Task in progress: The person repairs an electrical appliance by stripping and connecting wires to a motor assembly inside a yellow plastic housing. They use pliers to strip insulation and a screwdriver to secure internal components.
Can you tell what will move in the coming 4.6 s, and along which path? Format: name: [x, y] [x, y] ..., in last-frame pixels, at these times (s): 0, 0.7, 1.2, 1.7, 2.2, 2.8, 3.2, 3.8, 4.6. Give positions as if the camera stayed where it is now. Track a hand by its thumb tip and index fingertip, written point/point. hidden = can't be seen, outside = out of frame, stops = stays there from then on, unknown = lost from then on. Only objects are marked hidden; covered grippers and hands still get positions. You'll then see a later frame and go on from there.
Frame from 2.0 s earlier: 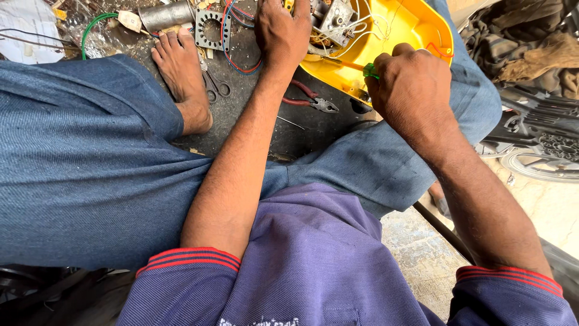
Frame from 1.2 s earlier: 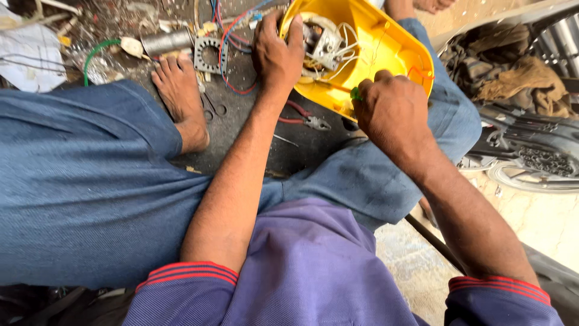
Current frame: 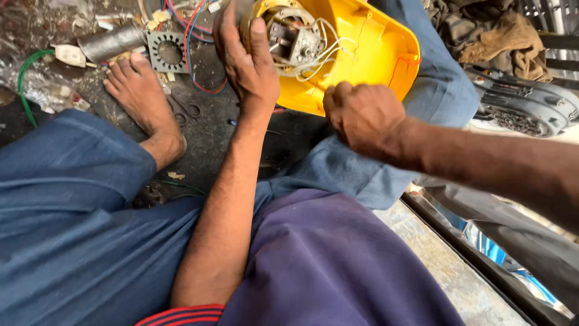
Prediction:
yellow plastic housing with motor: [335, 54] [325, 62] [319, 54] [349, 70] [349, 70] [349, 70] [346, 75] [327, 84] [353, 100]
green-handled screwdriver with yellow shaft: [318, 88] [307, 95] [329, 115] [358, 141] [247, 126] [245, 166] stops
red-handled pliers: [279, 110] [279, 110] [279, 110] [279, 110] [279, 110] [279, 110] [292, 138] [322, 152] [322, 152]
left hand: [258, 25]/[235, 2] [251, 29]/[237, 16] [252, 28]/[232, 15] [113, 19]/[104, 11] [247, 116]/[226, 119] [241, 49]/[234, 36] [251, 31]/[244, 23] [239, 72]/[240, 46] [252, 85]/[250, 64]
right hand: [336, 116]/[341, 104] [325, 123]/[329, 107] [325, 108]/[327, 108] [376, 156]/[381, 138] [264, 121]/[264, 113] [285, 160]/[286, 130] [296, 127]/[291, 114] [300, 91]/[288, 79] [323, 92]/[309, 82]

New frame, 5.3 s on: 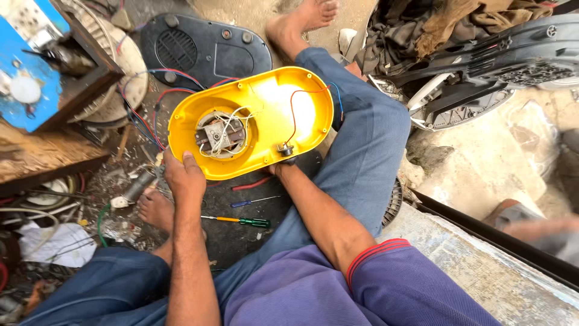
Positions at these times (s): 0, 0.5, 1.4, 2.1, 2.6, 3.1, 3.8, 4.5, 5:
yellow plastic housing with motor: [251, 122] [229, 122] stops
red-handled pliers: [257, 182] [260, 166] [230, 194] [241, 191] [261, 181] [283, 141] [264, 191] [286, 240] [315, 217]
small silver screw: hidden hidden hidden hidden hidden [77, 128] [208, 218] [235, 242] [246, 222]
left hand: [187, 151]/[180, 138] [163, 133]/[167, 135] [181, 91]/[186, 88] [186, 98]/[191, 99] [186, 97]/[188, 94] [60, 130]/[52, 125] [202, 224]/[191, 205] [244, 233]/[237, 215] [246, 225]/[237, 202]
right hand: [257, 148]/[261, 133] [252, 167]/[244, 156] [236, 173]/[232, 183] [264, 181]/[249, 174] [284, 168]/[271, 165] [342, 133]/[307, 132] [335, 178]/[286, 180] [354, 257]/[311, 226] [416, 232]/[380, 188]

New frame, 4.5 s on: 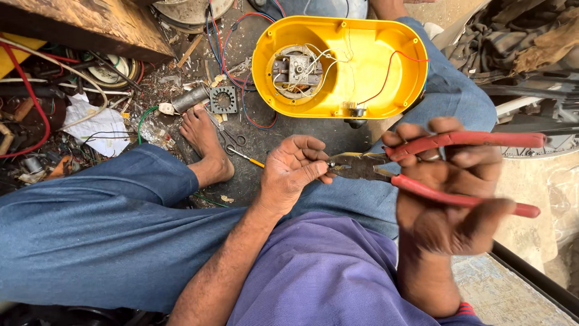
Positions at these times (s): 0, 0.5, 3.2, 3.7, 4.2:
red-handled pliers: [421, 169] [435, 168] hidden hidden hidden
small silver screw: [331, 165] [354, 147] hidden hidden hidden
left hand: [322, 166]/[320, 147] [329, 159]/[326, 134] [294, 153]/[291, 137] [294, 152]/[290, 136] [284, 149]/[282, 132]
right hand: [519, 204]/[464, 161] outside/[562, 147] unknown

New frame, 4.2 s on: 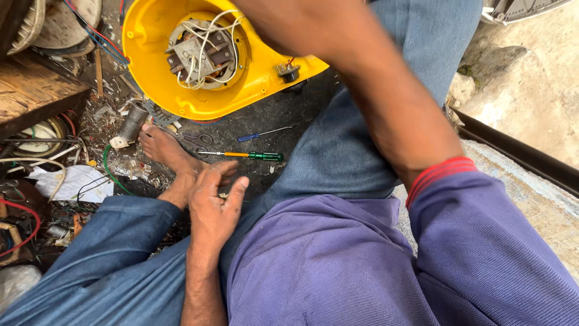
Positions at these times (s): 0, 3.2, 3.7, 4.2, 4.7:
yellow plastic housing with motor: [226, 54] [260, 46] [249, 43] [254, 41] [257, 38]
left hand: [244, 177]/[233, 160] [229, 31]/[228, 20] [218, 30]/[216, 28] [226, 30]/[223, 29] [227, 27]/[219, 16]

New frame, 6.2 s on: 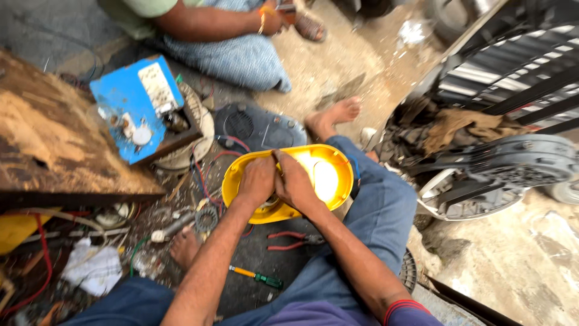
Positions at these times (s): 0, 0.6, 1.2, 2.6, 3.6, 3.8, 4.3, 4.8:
yellow plastic housing with motor: [288, 184] [294, 186] [289, 181] [280, 186] [282, 182] [280, 184] [281, 182] [276, 187]
left hand: [273, 169]/[274, 162] [247, 172]/[233, 159] [242, 176]/[228, 161] [242, 180]/[224, 168] [249, 185]/[221, 167] [248, 185]/[221, 168] stops
right hand: [279, 173]/[279, 150] [281, 172]/[282, 168] [274, 173]/[278, 168] [274, 174]/[277, 168] [257, 173]/[266, 165] [262, 177]/[264, 169] [257, 169]/[266, 167] [260, 184]/[265, 174]

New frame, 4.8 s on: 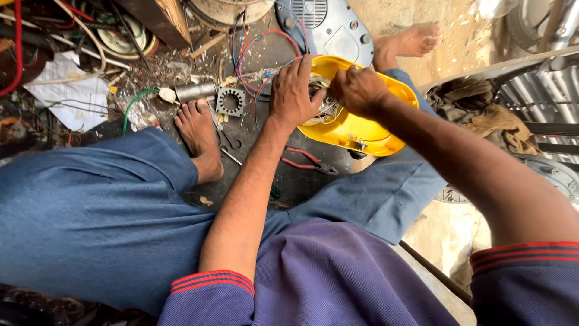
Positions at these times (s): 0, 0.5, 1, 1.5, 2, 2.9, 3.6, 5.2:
yellow plastic housing with motor: [353, 107] [354, 106] [348, 107] [347, 118] [325, 143] [324, 138] stops
left hand: [323, 90]/[309, 52] [322, 92]/[308, 53] [316, 84]/[297, 53] [294, 94]/[302, 75] [301, 82]/[296, 84] [264, 120]/[261, 118] [278, 112]/[282, 92] [272, 98]/[279, 96]
right hand: [333, 93]/[342, 85] [345, 86]/[351, 82] [391, 94]/[394, 94] [408, 149]/[404, 158] [405, 138]/[401, 144] [337, 120]/[342, 111] [369, 171]/[372, 158] unknown

